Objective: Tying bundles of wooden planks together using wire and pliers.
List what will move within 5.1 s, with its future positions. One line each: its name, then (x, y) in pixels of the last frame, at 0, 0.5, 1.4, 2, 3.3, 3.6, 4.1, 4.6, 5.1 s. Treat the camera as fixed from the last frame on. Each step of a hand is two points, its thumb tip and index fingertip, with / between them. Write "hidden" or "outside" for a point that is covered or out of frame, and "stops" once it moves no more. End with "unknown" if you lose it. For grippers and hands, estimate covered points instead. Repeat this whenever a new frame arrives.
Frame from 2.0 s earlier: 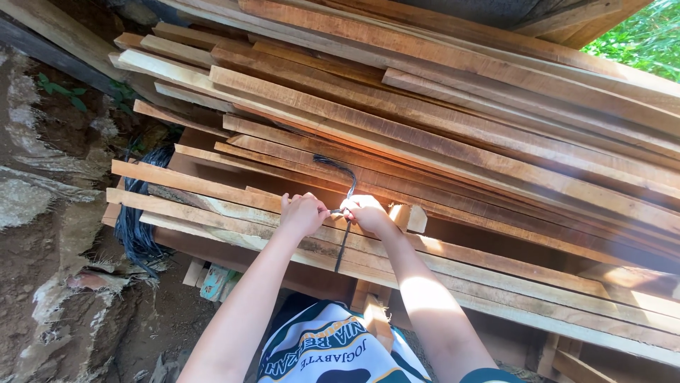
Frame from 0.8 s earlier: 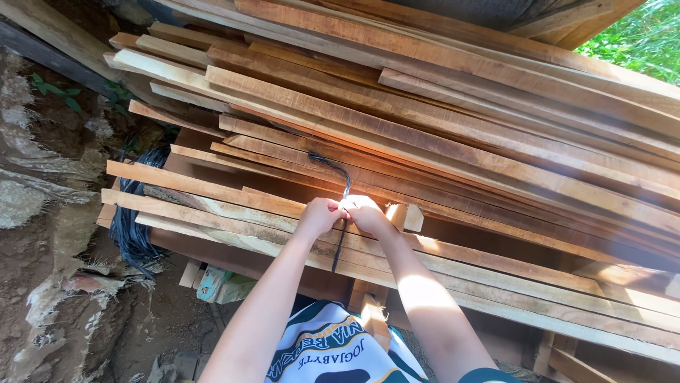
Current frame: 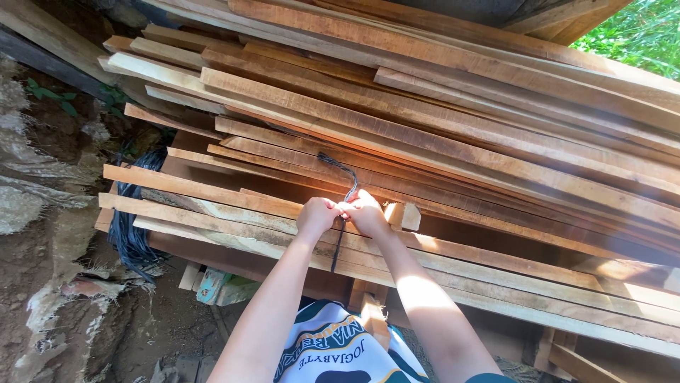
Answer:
left hand: (340, 213)/(338, 213) (337, 210)/(337, 212) (339, 212)/(338, 214) (338, 212)/(338, 215) (339, 215)/(338, 225) (344, 203)/(340, 208) (342, 199)/(340, 209) (344, 201)/(341, 205) (350, 213)/(346, 214)
right hand: (343, 208)/(345, 201) (341, 210)/(338, 214) (347, 215)/(349, 222) (346, 207)/(343, 210) (351, 225)/(357, 228) (351, 227)/(358, 231) (350, 230)/(358, 231) (350, 208)/(351, 207) (344, 196)/(342, 193)

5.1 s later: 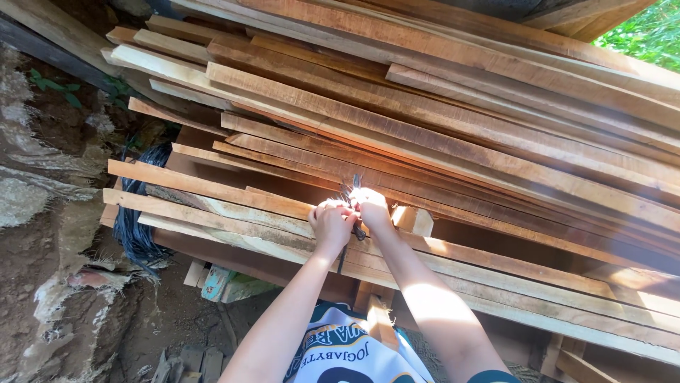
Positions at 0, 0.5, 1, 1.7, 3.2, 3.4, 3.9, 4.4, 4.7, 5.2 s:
black plastic twine with frayed ends: (355, 215) (350, 212) (351, 214) (354, 218) (330, 226) stops
left hand: (359, 212)/(355, 214) (356, 214)/(352, 215) (353, 210)/(351, 210) (356, 216)/(353, 214) (300, 259)/(281, 223) (265, 255)/(245, 226) (183, 255)/(182, 246) (113, 238)/(110, 229) (119, 230)/(118, 225) (126, 241)/(123, 238)
right hand: (353, 195)/(350, 192) (353, 191)/(347, 193) (346, 204)/(353, 207) (352, 201)/(351, 204) (320, 254)/(323, 209) (277, 255)/(273, 216) (154, 264)/(152, 248) (126, 242)/(136, 229) (127, 236)/(139, 226) (114, 215)/(134, 215)

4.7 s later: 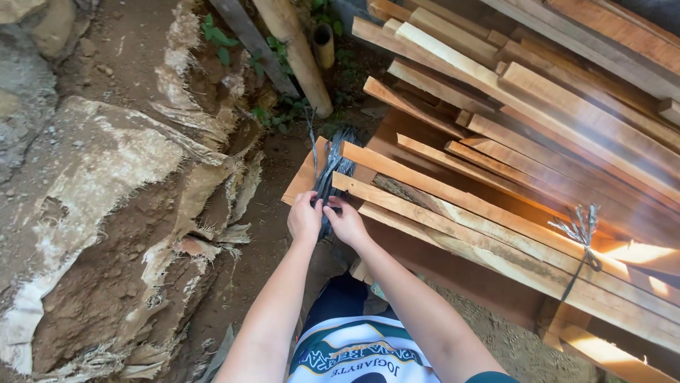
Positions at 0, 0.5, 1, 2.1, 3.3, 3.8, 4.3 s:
black plastic twine strand: hidden hidden (332, 191) (386, 200) (328, 197) stops
left hand: (322, 203)/(317, 197) (321, 215)/(318, 212) (317, 222)/(321, 212) (329, 215)/(328, 212) (325, 183)/(326, 181) (325, 184)/(325, 178) (321, 177)/(321, 177)
right hand: (326, 210)/(330, 201) (328, 188)/(332, 189) (342, 214)/(334, 212) (392, 208)/(384, 205) (328, 192)/(333, 199) (329, 194)/(331, 198) (330, 203)/(334, 198)

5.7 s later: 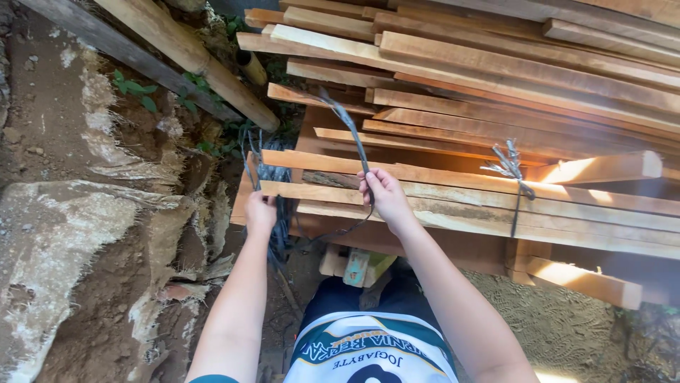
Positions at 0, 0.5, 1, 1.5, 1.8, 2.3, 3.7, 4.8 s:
black plastic twine strand: (368, 181) (451, 184) (541, 211) (659, 229) outside (666, 233) (630, 287) (639, 286)
left hand: (271, 198)/(270, 196) (316, 211)/(306, 206) (488, 208)/(491, 204) (658, 232)/(644, 224) outside (664, 207)/(663, 216) outside outside/(663, 201)
right hand: (369, 175)/(358, 175) (452, 176)/(440, 174) (543, 205)/(530, 205) (666, 227)/(647, 223) (677, 220)/(666, 219) outside/(670, 277) (633, 257)/(614, 258) (663, 256)/(649, 244)

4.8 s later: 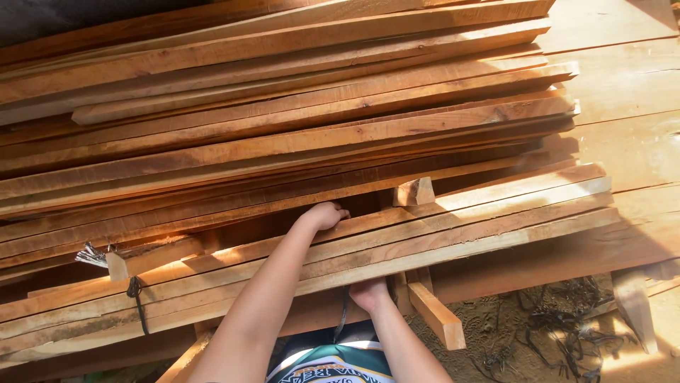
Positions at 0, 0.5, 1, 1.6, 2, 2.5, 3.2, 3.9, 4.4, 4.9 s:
black plastic twine strand: (345, 304) (355, 286) (359, 288) (347, 243) (350, 240) (350, 209) (352, 215) (347, 213) (398, 226) (387, 252)
left hand: (353, 212)/(343, 212) (346, 204)/(344, 213) (340, 218)/(345, 223) (336, 229)/(339, 236) (343, 212)/(348, 220) (345, 206)/(350, 213) (337, 210)/(337, 213) (338, 221)/(336, 222) (341, 220)/(339, 217) (350, 210)/(350, 218)
right hand: (371, 262)/(358, 253) (360, 284)/(353, 294) (363, 287)/(362, 303) (348, 192)/(349, 210) (366, 198)/(370, 175) (345, 234)/(346, 234) (355, 232)/(357, 232) (350, 228)/(352, 228) (394, 242)/(384, 242) (385, 263)/(373, 270)

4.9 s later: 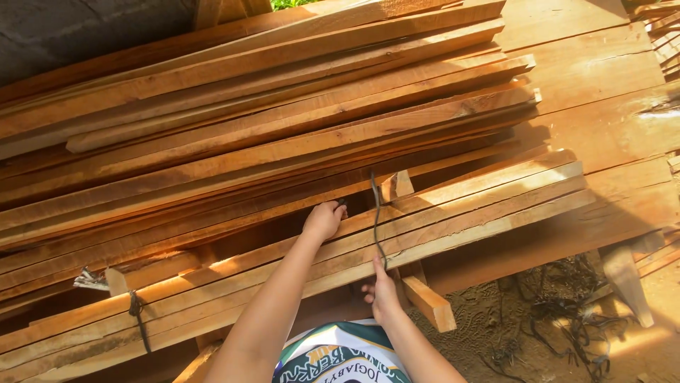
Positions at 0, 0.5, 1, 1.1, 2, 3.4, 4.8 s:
black plastic twine strand: (379, 247) (375, 247) (375, 250) (376, 248) (353, 230) (346, 220) (333, 213)
left hand: (341, 208)/(341, 216) (338, 216)/(341, 225) (340, 215)/(336, 220) (341, 212)/(337, 217) (330, 207)/(340, 213) (333, 203)/(339, 211) (332, 212)/(323, 212)
right hand: (378, 257)/(368, 265) (369, 252)/(355, 256) (367, 246)/(355, 251) (367, 245)/(350, 260) (341, 153)/(339, 184) (349, 230)/(341, 230) (335, 209)/(329, 226)

